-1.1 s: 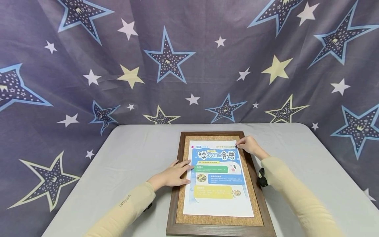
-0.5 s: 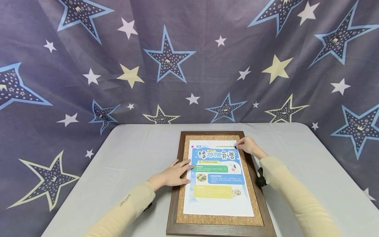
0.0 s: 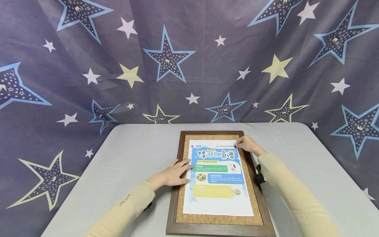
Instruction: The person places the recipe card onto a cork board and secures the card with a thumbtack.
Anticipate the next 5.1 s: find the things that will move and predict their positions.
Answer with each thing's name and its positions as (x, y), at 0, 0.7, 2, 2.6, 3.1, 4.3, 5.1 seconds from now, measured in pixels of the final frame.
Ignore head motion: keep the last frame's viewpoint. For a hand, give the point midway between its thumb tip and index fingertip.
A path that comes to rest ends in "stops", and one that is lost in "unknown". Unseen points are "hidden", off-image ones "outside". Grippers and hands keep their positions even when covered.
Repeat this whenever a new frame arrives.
right hand: (232, 145) (231, 145) (231, 145) (233, 146) (238, 149) (253, 164) (258, 172)

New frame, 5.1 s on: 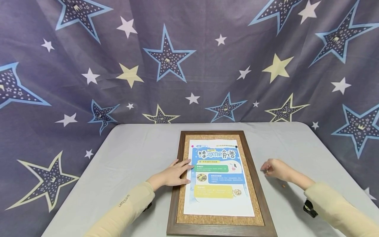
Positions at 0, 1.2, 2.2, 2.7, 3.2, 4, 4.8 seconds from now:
orange thumbtack: (265, 172) (265, 172) (264, 171) (260, 169) (250, 170) (230, 176) (210, 189)
right hand: (259, 173) (260, 173) (259, 172) (256, 168) (246, 170) (226, 176) (207, 188)

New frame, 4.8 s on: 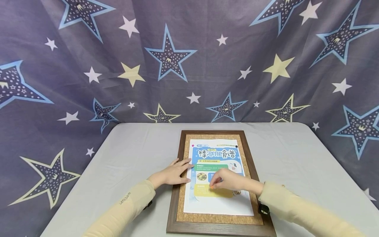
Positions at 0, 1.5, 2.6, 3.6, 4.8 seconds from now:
orange thumbtack: (210, 188) (192, 206) stops
right hand: (207, 187) (189, 204) (186, 207) (187, 205) (190, 202)

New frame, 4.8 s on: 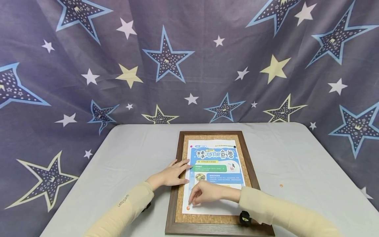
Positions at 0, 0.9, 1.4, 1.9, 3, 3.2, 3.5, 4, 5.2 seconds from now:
right hand: (189, 202) (205, 191) (221, 184) (237, 180) (265, 180) (268, 181) (272, 183) (276, 186) (275, 186)

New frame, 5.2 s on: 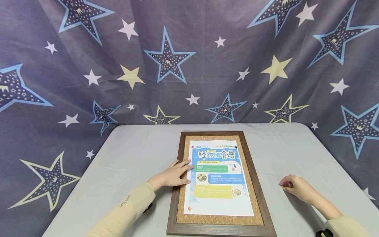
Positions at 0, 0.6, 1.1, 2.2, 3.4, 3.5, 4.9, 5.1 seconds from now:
orange thumbtack: (282, 186) (281, 186) (281, 186) (280, 187) (278, 187) (278, 187) (260, 191) (256, 194)
right hand: (277, 187) (277, 187) (277, 187) (276, 187) (274, 187) (273, 187) (256, 189) (252, 193)

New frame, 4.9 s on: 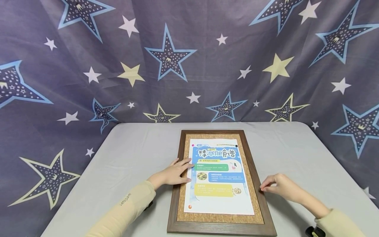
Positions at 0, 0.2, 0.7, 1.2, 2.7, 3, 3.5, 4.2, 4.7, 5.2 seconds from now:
orange thumbtack: (261, 190) (257, 193) (252, 200) (251, 206) stops
right hand: (257, 188) (253, 192) (248, 199) (248, 204) (247, 209) (247, 209) stops

